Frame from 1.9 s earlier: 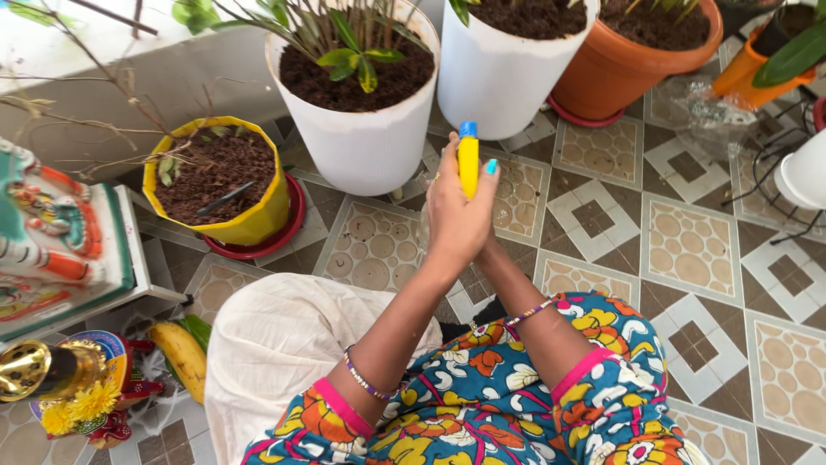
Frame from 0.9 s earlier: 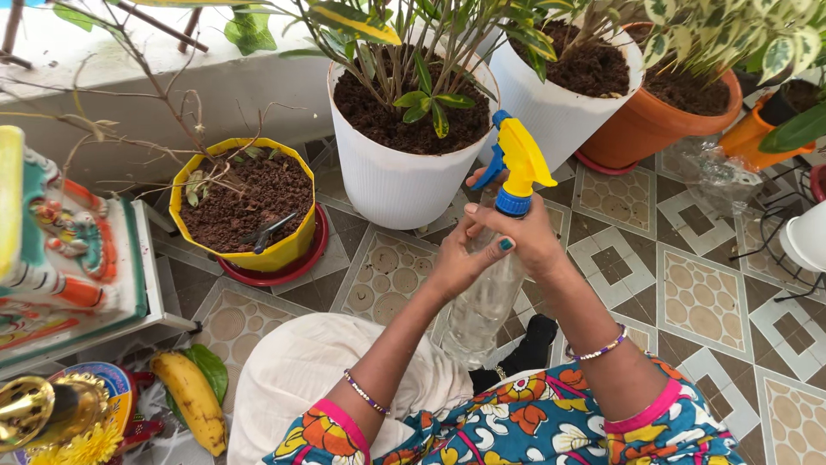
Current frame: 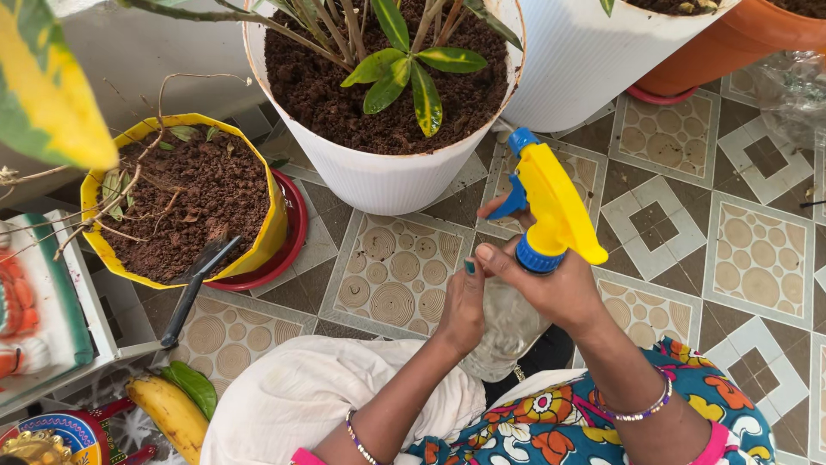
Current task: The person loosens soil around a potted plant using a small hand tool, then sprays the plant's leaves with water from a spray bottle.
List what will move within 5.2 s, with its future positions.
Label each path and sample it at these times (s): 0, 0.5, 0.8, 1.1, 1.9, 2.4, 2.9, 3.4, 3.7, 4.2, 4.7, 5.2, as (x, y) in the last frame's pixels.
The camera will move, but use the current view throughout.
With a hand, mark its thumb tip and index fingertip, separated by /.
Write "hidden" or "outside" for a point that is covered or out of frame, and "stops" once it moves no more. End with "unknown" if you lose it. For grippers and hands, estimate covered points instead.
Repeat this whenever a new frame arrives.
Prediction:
clear spray bottle with yellow and blue trigger head: (529, 269) (525, 278) (521, 280) (522, 285) (520, 290) (520, 285) (531, 284) (550, 282) (556, 276) (559, 274) (559, 287) (551, 294)
left hand: (469, 264)/(506, 263) (469, 267)/(495, 276) (470, 272)/(500, 273) (467, 276)/(501, 276) (467, 284)/(501, 276) (535, 305)/(458, 176) (579, 265)/(511, 184) (602, 254)/(538, 177) (609, 256)/(547, 179) (612, 254)/(550, 177) (610, 257)/(543, 187) (599, 265)/(521, 203)
right hand: (484, 254)/(497, 206) (478, 269)/(485, 269) (473, 271)/(482, 258) (471, 278)/(480, 267) (470, 289)/(476, 259) (475, 272)/(488, 229) (502, 261)/(511, 243) (518, 251)/(534, 202) (519, 249)/(543, 204) (523, 246)/(550, 207) (525, 260)/(544, 211) (511, 277)/(520, 211)

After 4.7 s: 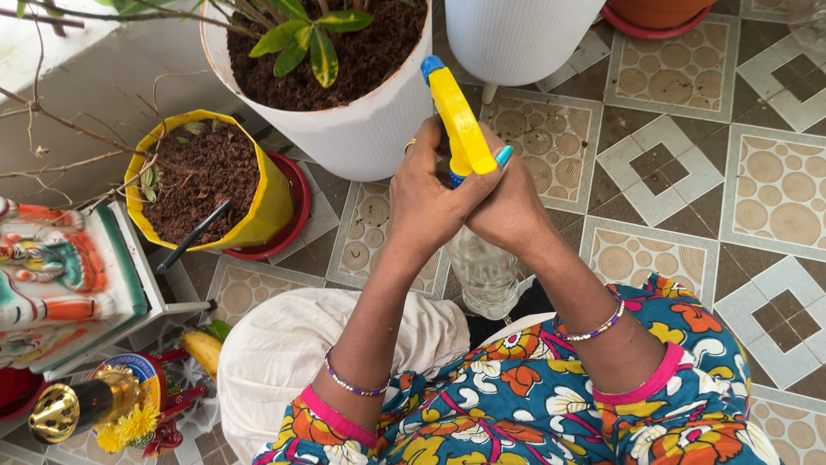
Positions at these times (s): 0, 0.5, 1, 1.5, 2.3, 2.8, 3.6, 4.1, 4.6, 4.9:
clear spray bottle with yellow and blue trigger head: (474, 204) (464, 209) (452, 219) (447, 224) (472, 204) (487, 207) (490, 245) (473, 132) (521, 111) (533, 108)
left hand: (501, 168)/(453, 121) (491, 176)/(435, 137) (474, 189)/(417, 154) (470, 199)/(408, 166) (510, 190)/(455, 128) (506, 228)/(461, 94) unknown
right hand: (442, 184)/(454, 140) (428, 198)/(430, 143) (417, 219)/(417, 157) (415, 233)/(413, 173) (441, 193)/(461, 130) (454, 202)/(469, 146) (373, 172)/outside outside outside outside

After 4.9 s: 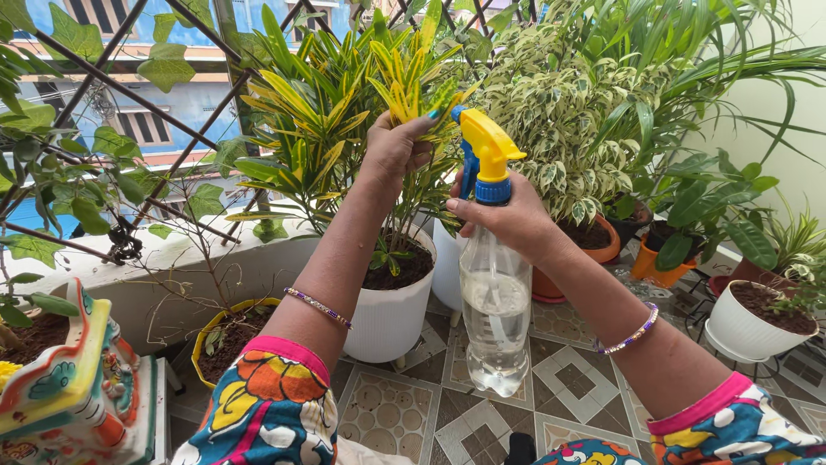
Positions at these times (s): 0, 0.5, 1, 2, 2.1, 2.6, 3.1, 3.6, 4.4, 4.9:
clear spray bottle with yellow and blue trigger head: (496, 249) (490, 252) (488, 248) (474, 239) (473, 234) (439, 245) (406, 267) (414, 262) (421, 234) (443, 218)
left hand: (429, 117)/(419, 114) (421, 128)/(417, 115) (418, 121)/(409, 111) (412, 107)/(411, 109) (404, 105)/(401, 107) (255, 93)/(251, 84) (252, 134)/(287, 140) (290, 122)/(313, 131) (299, 70)/(292, 80) (304, 59)/(351, 64)
right hand: (451, 206)/(455, 182) (447, 209)/(454, 185) (444, 206)/(454, 176) (430, 204)/(442, 179) (429, 199)/(440, 171) (392, 212)/(400, 177) (356, 240)/(361, 207) (363, 237)/(370, 203) (376, 204)/(384, 167) (398, 190)/(405, 160)

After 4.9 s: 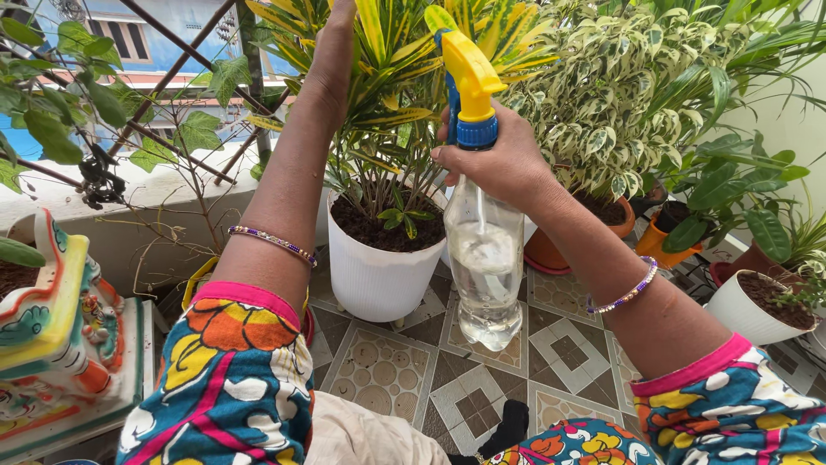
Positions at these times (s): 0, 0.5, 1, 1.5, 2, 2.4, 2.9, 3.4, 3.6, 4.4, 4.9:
clear spray bottle with yellow and blue trigger head: (481, 194) (479, 200) (455, 219) (436, 230) (450, 231) (500, 246) (505, 259) (497, 255) (502, 262) (520, 276) (519, 271)
left hand: outside outside/(374, 9) (263, 25)/(268, 12) (323, 54)/(343, 67) (345, 74)/(323, 65) (415, 97)/(380, 40) (421, 151)/(451, 182) (413, 131)/(446, 154) (408, 128)/(449, 152) (416, 173)/(431, 187) (427, 147)/(437, 161)
right hand: (436, 156)/(446, 122) (431, 162)/(442, 130) (408, 183)/(417, 151) (389, 197)/(399, 172) (417, 196)/(427, 158) (468, 212)/(478, 180) (472, 223)/(478, 198) (464, 223)/(470, 201) (469, 229)/(475, 202) (495, 258)/(506, 227) (496, 259)/(506, 234)

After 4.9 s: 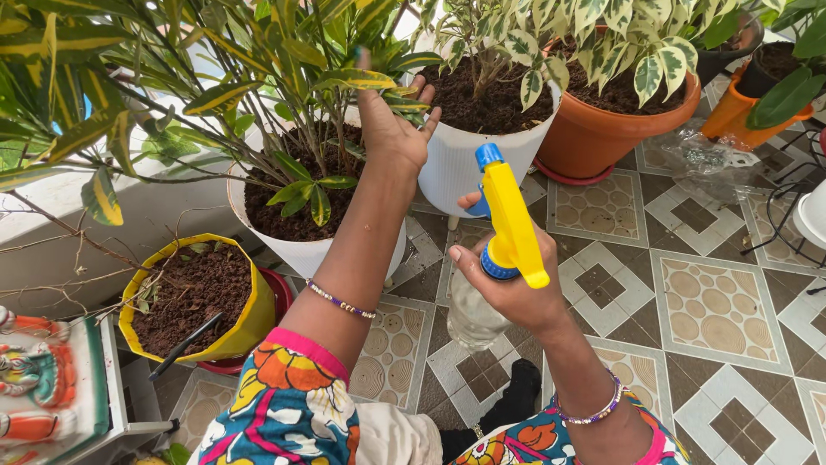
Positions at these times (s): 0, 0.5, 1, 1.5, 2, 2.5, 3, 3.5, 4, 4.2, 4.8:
clear spray bottle with yellow and blue trigger head: (492, 271) (487, 283) (491, 283) (516, 281) (519, 282) (516, 280) (516, 280) (511, 280) (513, 275) (516, 271) (526, 266)
left hand: (358, 65)/(393, 75) (382, 86)/(412, 73) (384, 79)/(413, 83) (403, 19)/(407, 23) outside outside/(392, 21) outside/(407, 54) (387, 7)/(410, 57) outside outside/(340, 1) outside/(399, 8)
right hand: (455, 254)/(468, 211) (447, 265)/(462, 211) (451, 265)/(467, 210) (475, 263)/(499, 203) (478, 262)/(502, 202) (475, 261)/(497, 201) (474, 263)/(497, 201) (472, 256)/(489, 211) (472, 255)/(495, 196) (475, 251)/(501, 192) (486, 246)/(515, 186)

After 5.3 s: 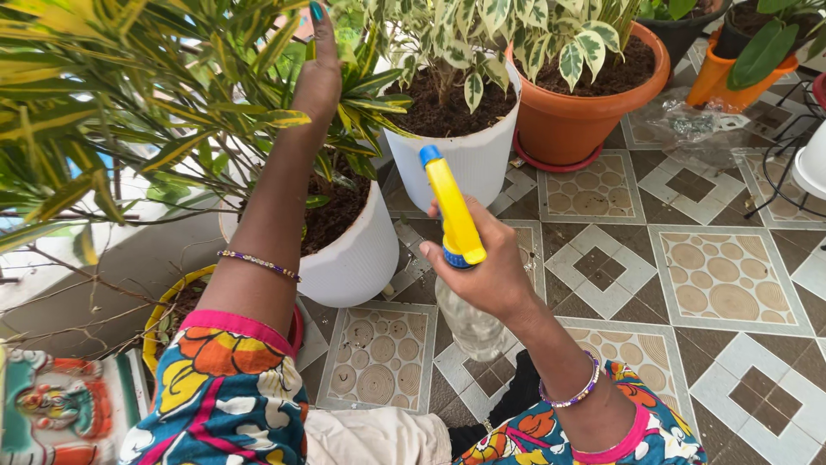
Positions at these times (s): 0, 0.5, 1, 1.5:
clear spray bottle with yellow and blue trigger head: (466, 267) (455, 276) (446, 281) (454, 272)
left hand: (320, 23)/(334, 57) (357, 40)/(310, 21) outside outside/(153, 0)
right hand: (423, 248)/(436, 201) (412, 264)/(423, 204) (405, 274)/(413, 212) (412, 266)/(420, 208)

